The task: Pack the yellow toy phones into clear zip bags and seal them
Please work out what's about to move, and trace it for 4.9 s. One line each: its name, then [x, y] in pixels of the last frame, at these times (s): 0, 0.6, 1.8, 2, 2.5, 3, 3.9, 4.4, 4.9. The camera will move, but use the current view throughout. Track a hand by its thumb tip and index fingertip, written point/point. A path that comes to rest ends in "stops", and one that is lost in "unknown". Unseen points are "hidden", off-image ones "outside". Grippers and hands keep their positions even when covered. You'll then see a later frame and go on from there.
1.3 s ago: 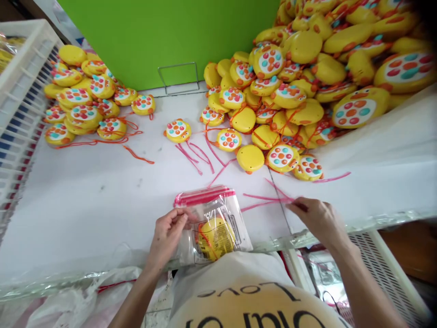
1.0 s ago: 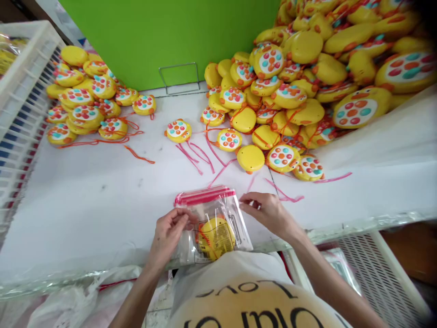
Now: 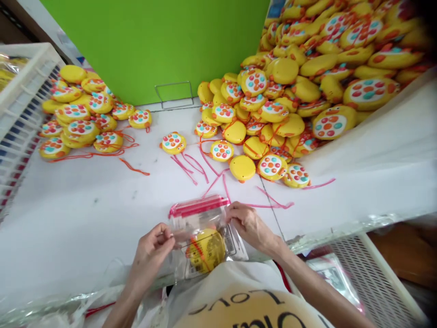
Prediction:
yellow toy phone with orange cord: [242, 168] [239, 165] [209, 217] [218, 213] [212, 248] [233, 206] [235, 183] [214, 202] [212, 202]
clear bag with printed label: hidden [208, 244] [208, 244] [208, 244] [208, 244] [208, 244] [208, 244] [216, 240] [215, 242]
left hand: [173, 235]/[166, 241] [113, 201]/[114, 193] [191, 215]/[206, 228] [183, 236]/[187, 236] [214, 220]/[217, 221] [199, 221]/[204, 217] [208, 229]/[213, 220] stops
right hand: [237, 216]/[227, 220] [242, 174]/[235, 156] [217, 222]/[215, 205] [224, 213]/[224, 203] [225, 251]/[211, 235] [240, 214]/[239, 196] [241, 186]/[240, 182] [221, 207]/[220, 200] [218, 209]/[217, 199]

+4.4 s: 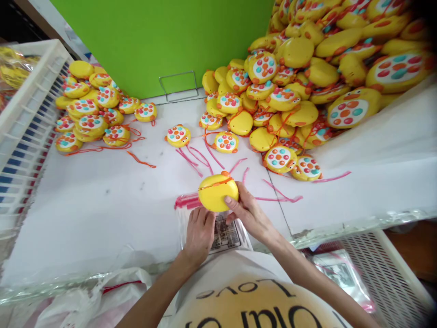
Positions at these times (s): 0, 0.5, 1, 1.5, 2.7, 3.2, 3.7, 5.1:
yellow toy phone with orange cord: [218, 193] [216, 194] [212, 203] [219, 214] [215, 239] [215, 241] [217, 236] [216, 235]
clear bag with printed label: [218, 230] [218, 231] [214, 234] [218, 237] [208, 234] [211, 236] [214, 228] [210, 230]
thin pink seal strip: hidden hidden hidden hidden hidden hidden [252, 189] [269, 187]
left hand: [213, 218]/[218, 215] [215, 218]/[219, 214] [207, 227]/[214, 222] [201, 205]/[203, 206] [202, 212]/[206, 208] [201, 216]/[207, 221] [195, 213]/[199, 216] [189, 217]/[188, 217]
right hand: [225, 198]/[225, 192] [222, 201]/[221, 190] [220, 210]/[217, 197] [224, 214]/[220, 206] [203, 211]/[201, 212] [202, 212]/[202, 215] [267, 185]/[263, 186] [234, 208]/[232, 211]

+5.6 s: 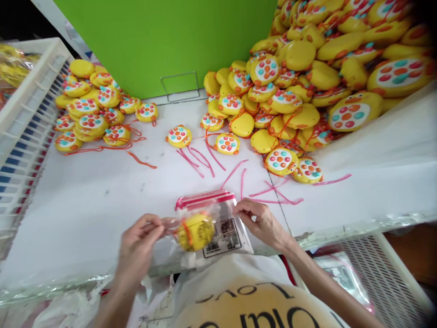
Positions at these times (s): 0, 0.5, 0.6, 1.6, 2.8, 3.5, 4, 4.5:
yellow toy phone with orange cord: [227, 144] [227, 144] [227, 144] [227, 180] [217, 205] [225, 203] [218, 227] [214, 236]
left hand: [159, 222]/[153, 225] [176, 165]/[175, 156] [208, 164]/[211, 159] [230, 195]/[235, 191] [187, 193]/[197, 191] [209, 233]/[208, 245] [222, 206]/[217, 214] unknown
right hand: [243, 215]/[234, 218] [249, 218]/[242, 219] [247, 222]/[240, 222] [239, 178]/[236, 175] [223, 221]/[218, 197] [234, 207]/[230, 193] [230, 235]/[222, 218] [225, 248]/[216, 226]

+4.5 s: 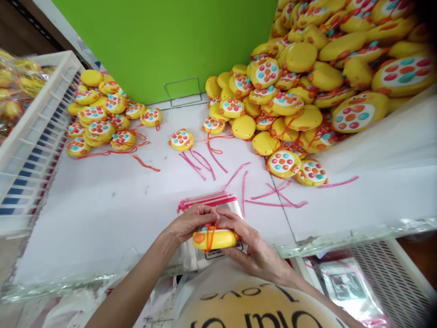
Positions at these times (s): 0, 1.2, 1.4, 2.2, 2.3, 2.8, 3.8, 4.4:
yellow toy phone with orange cord: [215, 239] [221, 200] [213, 207] [221, 238] [219, 243] [219, 245] [218, 239] [219, 237]
right hand: [225, 251]/[216, 229] [231, 208]/[228, 196] [223, 215]/[219, 201] [223, 231]/[223, 228] [221, 232]/[220, 230] [211, 223]/[213, 223] [292, 187]/[290, 186] [231, 209]/[231, 207]

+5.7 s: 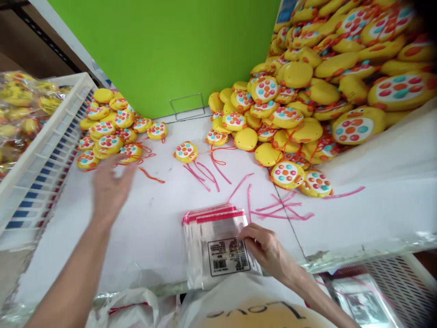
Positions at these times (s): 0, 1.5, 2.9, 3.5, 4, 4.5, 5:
yellow toy phone with orange cord: [186, 152] [211, 213] [236, 226] [227, 228] [226, 251] [224, 259] [223, 262]
left hand: [149, 160]/[143, 154] [215, 227]/[221, 224] [222, 236]/[228, 233] [197, 228]/[198, 223] [208, 226]/[213, 230] [201, 225]/[205, 227] [207, 230]/[213, 228]
right hand: [249, 240]/[241, 244] [221, 225]/[210, 209] [250, 233]/[239, 219] [236, 234]/[230, 217] [230, 243]/[225, 235] [218, 248]/[227, 248] [208, 229]/[207, 229]

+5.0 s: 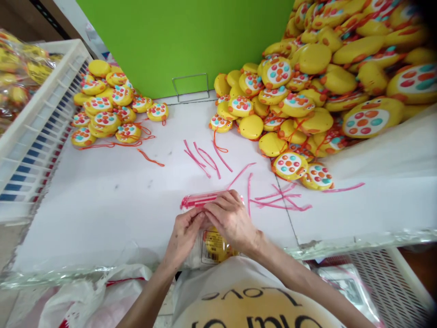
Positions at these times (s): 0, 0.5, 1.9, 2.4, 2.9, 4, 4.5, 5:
yellow toy phone with orange cord: [220, 244] [222, 240] [221, 239] [207, 242] hidden hidden hidden hidden
yellow toy phone with orange cord: [240, 106] [240, 106] [240, 106] [240, 106] [240, 106] [237, 157] [235, 191] [227, 196]
clear bag with printed label: [218, 238] [224, 234] [217, 237] [208, 238] hidden hidden hidden hidden
left hand: [206, 213]/[212, 212] [203, 213]/[205, 214] [190, 218]/[190, 222] [182, 221]/[174, 225] unknown
right hand: [207, 212]/[206, 212] [258, 190]/[254, 190] [241, 212]/[233, 215] [247, 218]/[234, 222] [262, 196]/[254, 194] [264, 190]/[258, 185] [250, 195]/[247, 190] [242, 200]/[237, 192]

